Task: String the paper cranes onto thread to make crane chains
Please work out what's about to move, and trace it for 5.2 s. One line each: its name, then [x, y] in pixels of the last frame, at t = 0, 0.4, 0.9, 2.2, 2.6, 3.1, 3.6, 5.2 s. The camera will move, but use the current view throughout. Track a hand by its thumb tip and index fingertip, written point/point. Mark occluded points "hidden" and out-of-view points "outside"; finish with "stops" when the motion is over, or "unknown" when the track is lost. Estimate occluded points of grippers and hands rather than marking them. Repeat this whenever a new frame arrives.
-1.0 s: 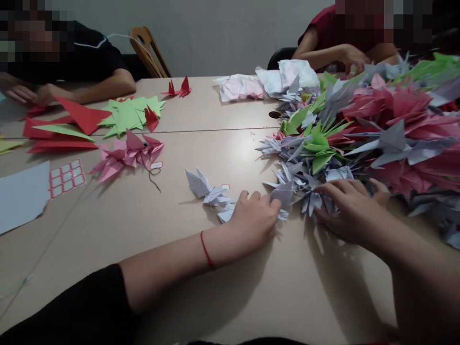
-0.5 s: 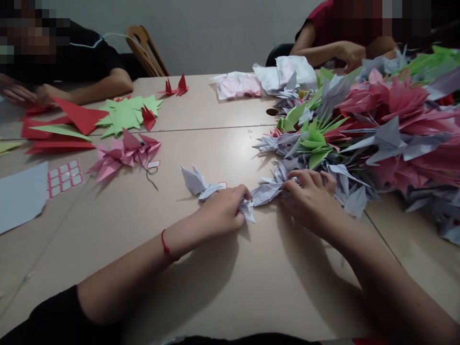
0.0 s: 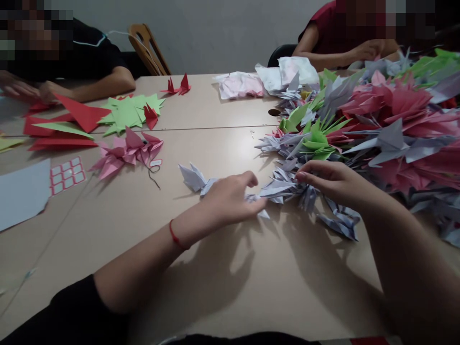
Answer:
string of white paper cranes: [248, 198] [223, 190] [232, 198] [218, 194] [210, 195] [208, 204] [233, 208] [207, 193]
left hand: [261, 200]/[256, 188] [264, 189]/[265, 188] [232, 149]/[237, 146] [248, 211]/[247, 209] [267, 207]/[273, 186] [272, 190]/[260, 181] [271, 175]/[268, 183] [171, 185]/[172, 171]
right hand: [295, 177]/[297, 182] [290, 173]/[295, 178] [306, 174]/[302, 169] [311, 192]/[305, 187] [325, 188]/[319, 182] [343, 181]/[340, 175] [340, 178]/[333, 173] [290, 204]/[283, 193]

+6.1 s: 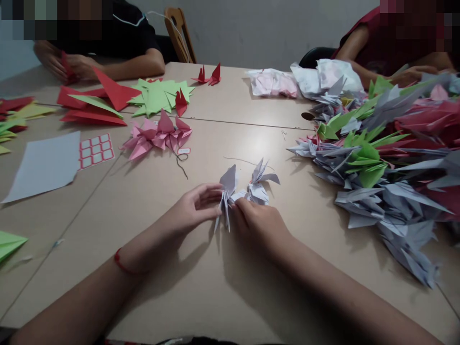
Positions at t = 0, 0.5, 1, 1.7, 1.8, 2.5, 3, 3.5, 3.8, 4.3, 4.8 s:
string of white paper cranes: [242, 194] [246, 208] [253, 210] [267, 208] [265, 209] [264, 202] [265, 204] [264, 208] [265, 207] [268, 206] [264, 214]
left hand: [225, 212]/[225, 190] [236, 221]/[240, 207] [245, 221]/[237, 228] [262, 218]/[251, 241] [264, 217]/[255, 237] [257, 209]/[253, 225] [260, 216]/[257, 235] [259, 219]/[256, 238] [258, 218]/[254, 237] [260, 258]/[252, 248] [253, 226]/[253, 218]
right hand: [233, 207]/[237, 214] [254, 206]/[261, 219] [252, 217]/[258, 242] [272, 216]/[261, 230] [269, 215]/[259, 230] [265, 212]/[261, 230] [271, 209]/[264, 227] [265, 220]/[267, 237] [263, 223]/[257, 236] [279, 215]/[268, 214] [285, 214]/[279, 206]

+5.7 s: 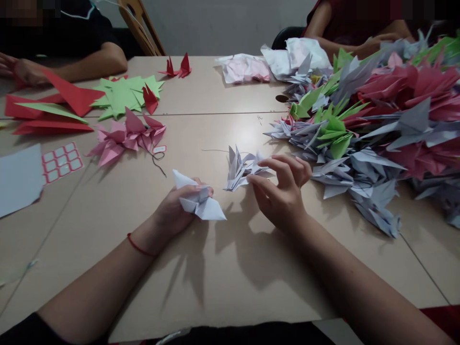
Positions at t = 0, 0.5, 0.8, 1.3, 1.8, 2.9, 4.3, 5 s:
string of white paper cranes: [219, 187] [229, 188] [235, 196] [237, 186] [238, 189] [238, 199] [237, 193] [236, 187]
left hand: [204, 189]/[200, 195] [216, 193]/[217, 202] [218, 201]/[216, 215] [220, 195]/[217, 207] [217, 191]/[213, 209] [229, 204]/[228, 225] [227, 200]/[221, 219] [231, 204]/[228, 214]
right hand: [257, 179]/[251, 182] [263, 179]/[255, 179] [251, 189]/[243, 190] [265, 184]/[262, 186] [241, 202]/[253, 224] [236, 212]/[242, 230] [242, 196]/[252, 221] [232, 216]/[243, 215]

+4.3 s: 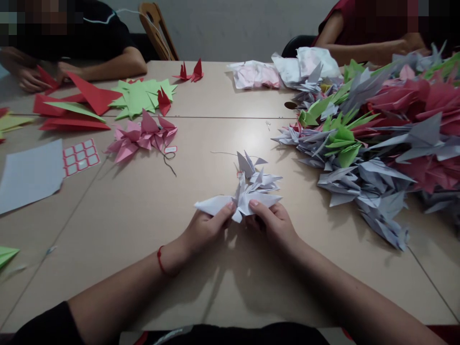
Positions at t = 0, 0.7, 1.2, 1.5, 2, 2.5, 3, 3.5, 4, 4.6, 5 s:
string of white paper cranes: [245, 195] [245, 190] [242, 188] [242, 188] [245, 191] [245, 191] [248, 193] [245, 188] [238, 179] [243, 177] [246, 180]
left hand: [235, 201]/[229, 219] [239, 205]/[236, 215] [248, 214]/[239, 222] [246, 210]/[238, 222] [248, 220]/[243, 219] [239, 207]/[233, 218] [247, 215]/[243, 214] [244, 212]/[238, 219] [218, 186]/[222, 193] [219, 185]/[215, 197] [217, 184]/[206, 199]
right hand: [250, 198]/[258, 223] [241, 216]/[250, 217] [247, 199]/[247, 214] [248, 203]/[248, 217] [244, 204]/[248, 213] [242, 208]/[243, 217] [253, 200]/[252, 212] [248, 206]/[247, 214] [248, 204]/[250, 187] [264, 202]/[256, 201] [261, 206]/[255, 207]

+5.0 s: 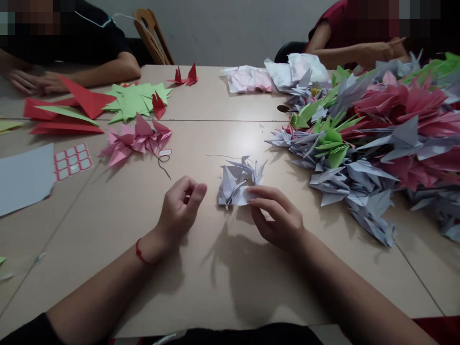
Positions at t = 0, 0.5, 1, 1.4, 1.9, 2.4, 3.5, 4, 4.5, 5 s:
string of white paper cranes: [239, 182] [230, 194] [237, 203] [237, 207] [235, 207] [237, 207] [234, 203] stops
left hand: [209, 186]/[199, 201] [215, 198]/[215, 222] [217, 209]/[224, 228] [228, 220]/[226, 243] unknown
right hand: [254, 207]/[247, 208] [250, 221]/[270, 210] [246, 211]/[242, 233] [243, 225]/[240, 240] [242, 223]/[242, 242] [241, 213]/[243, 235] [242, 219]/[237, 215] [234, 212]/[239, 210] [235, 212]/[235, 216] [239, 216]/[236, 221]

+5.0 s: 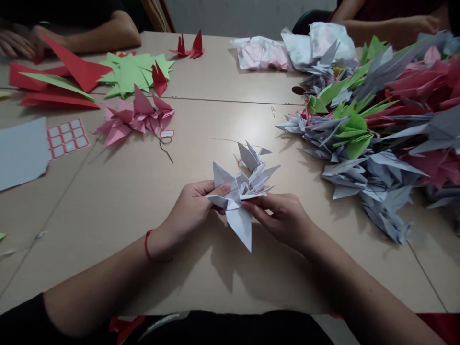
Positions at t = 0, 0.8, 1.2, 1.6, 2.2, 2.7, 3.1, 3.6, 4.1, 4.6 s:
left hand: [234, 186]/[228, 205] [234, 185]/[233, 202] [237, 190]/[235, 204] [237, 188]/[235, 203] [238, 192]/[237, 194] [232, 199]/[234, 207] [232, 204]/[228, 225] [223, 196]/[221, 216] [232, 203]/[232, 225] [232, 194]/[228, 214]
right hand: [247, 205]/[243, 210] [252, 200]/[245, 205] [249, 208]/[246, 215] [250, 204]/[246, 209] [246, 199]/[243, 218] [249, 206]/[254, 224] [248, 208]/[264, 228] [259, 207]/[252, 223] [247, 201]/[249, 223] [243, 203]/[248, 223]

